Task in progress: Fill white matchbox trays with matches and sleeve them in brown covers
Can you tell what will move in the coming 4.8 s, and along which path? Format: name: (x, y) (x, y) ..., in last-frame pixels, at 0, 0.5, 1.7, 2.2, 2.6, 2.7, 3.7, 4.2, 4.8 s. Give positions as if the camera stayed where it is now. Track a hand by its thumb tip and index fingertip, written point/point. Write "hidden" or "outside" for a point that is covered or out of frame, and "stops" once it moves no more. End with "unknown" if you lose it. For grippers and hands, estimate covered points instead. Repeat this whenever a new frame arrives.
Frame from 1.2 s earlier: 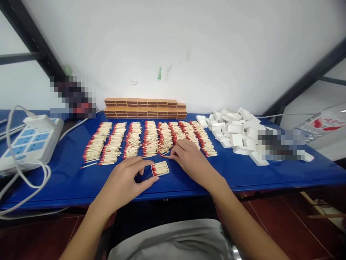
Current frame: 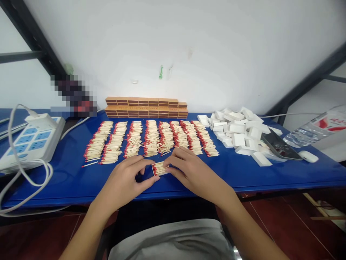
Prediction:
red-tipped matches: hidden hidden (166, 156) (160, 164) (161, 163) (161, 164) hidden hidden hidden
right hand: (167, 168)/(166, 171) (172, 160)/(163, 158) (170, 154)/(172, 156) (165, 162)/(167, 164) (167, 160)/(168, 161) (167, 160)/(168, 162) (167, 160)/(168, 164) (162, 162)/(165, 165) (168, 166)/(153, 168)

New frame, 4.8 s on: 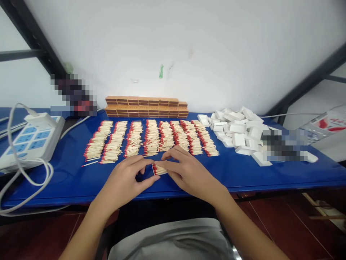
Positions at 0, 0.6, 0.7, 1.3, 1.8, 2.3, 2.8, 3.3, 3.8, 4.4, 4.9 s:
white matchbox tray: (160, 170) (159, 170) (159, 170) (161, 151) (168, 118) (164, 119) (166, 121) (167, 121) (165, 125) hidden hidden
brown matchbox cover: (183, 104) (183, 104) (183, 104) (183, 104) (183, 101) (183, 112) (178, 116) (177, 117) (171, 121) (170, 121) (197, 105)
left hand: (157, 174)/(154, 168) (156, 175)/(154, 167) (156, 175)/(154, 167) (157, 156)/(156, 147) (167, 124)/(163, 119) (163, 123)/(159, 119) (166, 125)/(161, 121) (167, 126)/(163, 121) (171, 129)/(166, 118) (169, 129)/(167, 119) (169, 125)/(167, 116)
right hand: (168, 166)/(153, 168) (169, 167)/(154, 168) (169, 167)/(154, 168) (188, 118)/(186, 121) (182, 102)/(189, 105) (186, 110)/(189, 117) (181, 116)/(184, 122) (181, 116)/(182, 123) (177, 120)/(169, 115) (175, 123)/(169, 117) (196, 108)/(199, 105)

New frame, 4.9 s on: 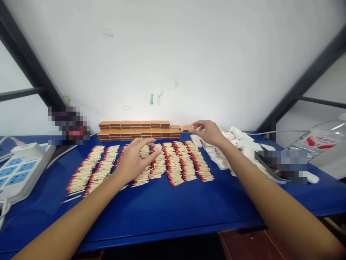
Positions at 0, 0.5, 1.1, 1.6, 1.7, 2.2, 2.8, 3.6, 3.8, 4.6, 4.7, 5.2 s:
brown matchbox cover: (175, 127) (175, 127) (175, 127) (178, 124) (182, 120) (219, 124) hidden hidden hidden (221, 169) stops
white matchbox tray: hidden hidden hidden hidden hidden (197, 140) (197, 140) (161, 183) (155, 205) (155, 209) (156, 209) (177, 204)
left hand: (159, 151)/(157, 143) (158, 153)/(158, 149) (157, 152)/(158, 152) (155, 152)/(157, 152) (155, 151)/(157, 152) (156, 153)/(158, 153) (157, 152)/(158, 152) (158, 172)/(158, 156) (152, 204)/(156, 186) (150, 216)/(153, 202) (151, 216)/(153, 202) (175, 214)/(172, 196)
right hand: (188, 131)/(190, 128) (187, 133)/(190, 132) (182, 128)/(184, 131) (180, 123)/(183, 128) (185, 119)/(188, 125) (219, 120)/(217, 123) (202, 145)/(199, 147) (171, 186)/(170, 188) (165, 215)/(165, 216) (213, 161)/(214, 160) (214, 163)/(214, 165) (213, 181)/(215, 185)

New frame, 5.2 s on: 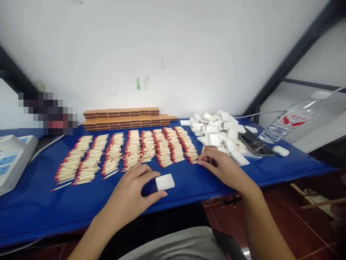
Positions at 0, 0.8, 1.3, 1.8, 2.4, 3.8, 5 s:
red-tipped matches: (195, 162) (198, 164) (196, 165) (186, 167) (165, 181) hidden hidden
right hand: (199, 160)/(200, 164) (206, 164)/(209, 166) (201, 164)/(202, 168) (192, 166)/(194, 170) (181, 164)/(180, 166) (189, 168)/(190, 171) (186, 166)/(185, 167)

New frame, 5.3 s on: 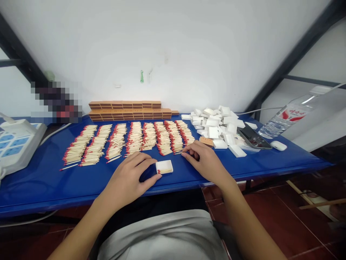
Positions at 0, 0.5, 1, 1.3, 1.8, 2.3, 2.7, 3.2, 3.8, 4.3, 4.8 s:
red-tipped matches: hidden (179, 155) (178, 156) (178, 155) (167, 165) hidden hidden hidden hidden hidden hidden
red-tipped matches: hidden hidden hidden hidden hidden hidden (179, 151) (179, 153) (177, 155) (164, 168) hidden
right hand: (184, 153)/(184, 154) (184, 153)/(186, 156) (183, 154)/(185, 156) (183, 154)/(185, 157) (174, 163)/(175, 166) (176, 158)/(176, 161) (187, 152)/(184, 153) (186, 153)/(182, 153) (185, 153)/(185, 158) (173, 161)/(170, 162) (175, 156)/(172, 157)

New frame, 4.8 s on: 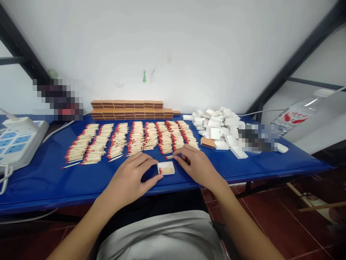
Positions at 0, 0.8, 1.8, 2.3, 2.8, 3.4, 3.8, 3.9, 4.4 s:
right hand: (176, 156)/(173, 157) (177, 157)/(179, 161) (174, 154)/(174, 156) (174, 154)/(173, 154) (174, 155)/(176, 158) (181, 152)/(180, 152) (183, 151)/(181, 152) (183, 151)/(181, 152) (184, 152)/(184, 154)

